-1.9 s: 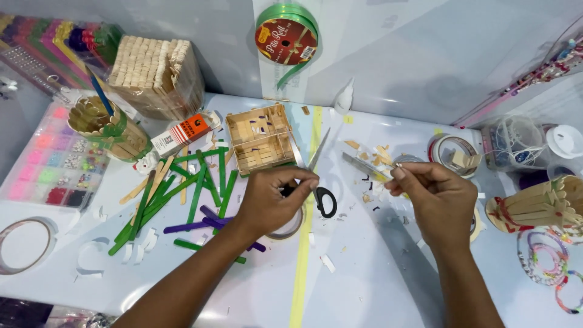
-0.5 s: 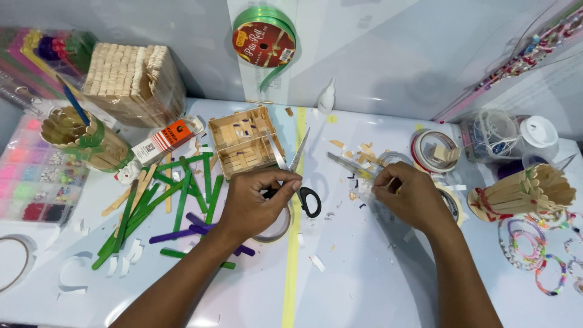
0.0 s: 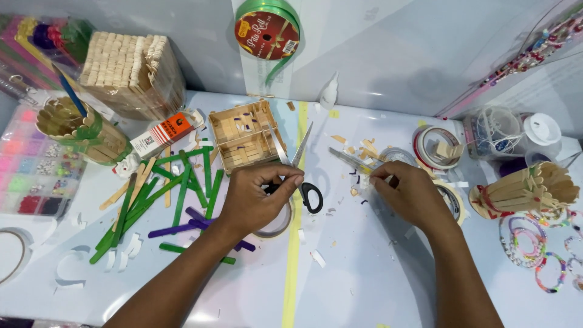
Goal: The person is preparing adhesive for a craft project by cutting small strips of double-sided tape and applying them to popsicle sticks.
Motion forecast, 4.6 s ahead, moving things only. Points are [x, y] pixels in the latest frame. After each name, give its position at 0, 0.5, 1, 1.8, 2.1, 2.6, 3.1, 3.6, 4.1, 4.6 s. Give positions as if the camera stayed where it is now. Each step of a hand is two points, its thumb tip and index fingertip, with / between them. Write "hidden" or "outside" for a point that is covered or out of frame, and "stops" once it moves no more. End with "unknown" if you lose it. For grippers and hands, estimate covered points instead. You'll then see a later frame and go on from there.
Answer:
black-handled scissors: [292, 169] [294, 169] [295, 170] [295, 166] [297, 168] [290, 165] [277, 157] stops
left hand: [299, 175]/[305, 172] [300, 175]/[306, 173] [301, 177]/[305, 173] [301, 175]/[304, 171] [307, 177]/[310, 171] [300, 177]/[302, 169] [286, 161]/[289, 157] stops
right hand: [377, 185]/[374, 181] [370, 183]/[371, 182] [367, 180]/[370, 179] [377, 173]/[373, 165] [333, 192]/[322, 187] [333, 192]/[336, 182] [367, 181]/[369, 180] [363, 183]/[366, 182] [378, 184]/[374, 181] [371, 193]/[378, 182]

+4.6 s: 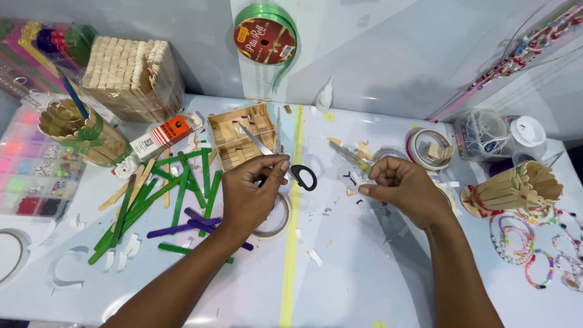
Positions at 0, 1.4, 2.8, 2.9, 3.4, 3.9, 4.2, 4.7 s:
black-handled scissors: [277, 158] [297, 171] [311, 184] stops
left hand: [285, 162]/[288, 157] [309, 179]/[311, 174] [299, 173]/[300, 175] [299, 173]/[299, 175] [299, 173]/[299, 176] [296, 169]/[298, 173] [298, 175]/[299, 171] [296, 180]/[297, 175]
right hand: [366, 192]/[372, 182] [309, 210]/[320, 175] [310, 219]/[299, 194] [309, 220]/[299, 194] [306, 218]/[296, 196] [310, 221]/[301, 199] stops

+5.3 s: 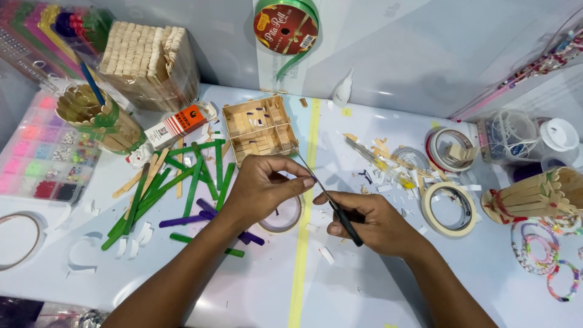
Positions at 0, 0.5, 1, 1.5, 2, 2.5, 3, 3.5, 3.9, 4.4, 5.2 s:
black-handled scissors: [324, 191] [321, 195] [324, 187] [324, 184] [366, 164] [351, 170] [359, 170] [367, 169] [336, 178] [325, 185] [324, 187]
tiny purple popsicle stick piece: [314, 179] [310, 184] [312, 172] [315, 170] [325, 183] [330, 199] [331, 194] [333, 187] [319, 169] stops
left hand: [311, 183]/[313, 175] [306, 186]/[308, 180] [309, 176]/[310, 171] [314, 174]/[313, 170] [322, 190]/[324, 178] [325, 206]/[337, 170] [326, 200]/[333, 161] [328, 193]/[323, 154] [314, 174]/[299, 137] stops
right hand: [329, 228]/[317, 202] [329, 231]/[316, 203] [325, 221]/[315, 193] [323, 217]/[316, 190] [340, 193]/[347, 165] [335, 203]/[339, 177] [336, 196]/[342, 175] [336, 191]/[347, 171] [323, 209]/[324, 188] [316, 218]/[313, 199] [319, 221]/[315, 199]

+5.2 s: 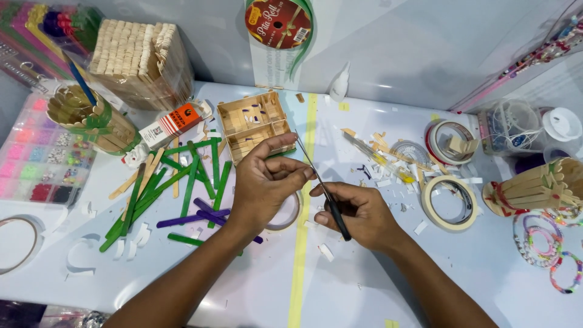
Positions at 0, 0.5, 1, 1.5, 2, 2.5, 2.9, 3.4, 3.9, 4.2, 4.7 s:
black-handled scissors: [322, 184] [321, 185] [322, 182] [319, 184] [318, 187] [325, 185] [330, 180] [346, 168] [350, 174] [341, 173] [328, 176]
tiny purple popsicle stick piece: [312, 169] [311, 169] [312, 167] [310, 171] [308, 174] [306, 177] [310, 175] [313, 183] [316, 191] stops
left hand: [307, 173]/[294, 137] [307, 173]/[295, 139] [308, 171]/[294, 139] [307, 176]/[292, 137] [304, 180]/[293, 138] [301, 183]/[296, 140] [305, 181]/[301, 142] [310, 188]/[314, 182] [305, 177]/[312, 173] [316, 182]/[316, 170] [314, 175]/[317, 175]
right hand: [317, 219]/[312, 197] [319, 219]/[313, 197] [320, 216]/[314, 193] [319, 219]/[312, 193] [321, 222]/[313, 196] [324, 215]/[317, 191] [334, 212]/[324, 189] [337, 190]/[348, 149] [350, 179]/[370, 140] [347, 180]/[355, 142] [339, 187]/[339, 150]

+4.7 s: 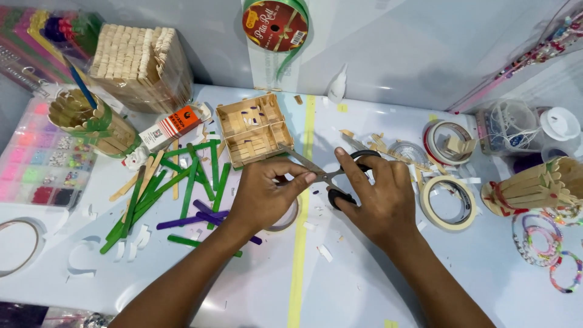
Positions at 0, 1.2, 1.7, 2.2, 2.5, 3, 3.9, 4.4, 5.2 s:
black-handled scissors: [326, 177] [354, 177] [347, 210] [333, 212] stops
left hand: [313, 176]/[315, 176] [235, 121]/[248, 140] [246, 125]/[257, 117] [318, 183]/[328, 180] [330, 193]/[340, 189] [331, 197]/[340, 170] [313, 201]/[328, 210] [337, 201]/[334, 204] [341, 221]/[340, 214]
right hand: [337, 188]/[337, 151] [367, 204]/[377, 179] [373, 230]/[377, 214] [349, 214]/[350, 202] [342, 209]/[343, 190] [337, 202]/[338, 196] [363, 185]/[365, 187] [354, 187]/[366, 199] [382, 173]/[381, 181]

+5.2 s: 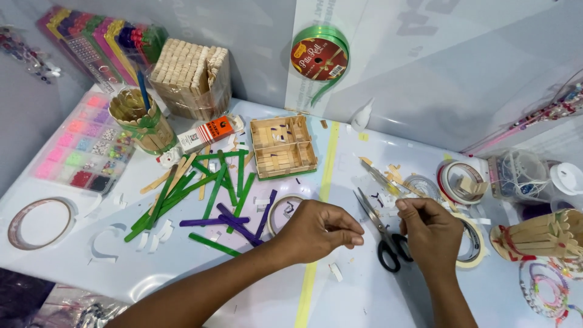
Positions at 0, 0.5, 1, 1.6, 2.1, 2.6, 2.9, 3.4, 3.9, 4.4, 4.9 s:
left hand: [362, 241]/[361, 235] [355, 264]/[370, 271] [362, 275]/[350, 281] [361, 274]/[362, 275] [364, 263]/[345, 268] [361, 253]/[363, 256] [359, 252]/[363, 256] [361, 266]/[358, 264] [356, 257]/[360, 254] [356, 229]/[360, 230] [358, 230]/[355, 211]
right hand: [401, 202]/[400, 210] [400, 203]/[398, 200] [405, 196]/[405, 197] [398, 199]/[402, 199] [397, 197]/[398, 208] [409, 197]/[408, 191] [402, 198]/[403, 201] [403, 198]/[411, 204] [396, 200]/[401, 217] [371, 224]/[370, 208] [347, 236]/[347, 219]

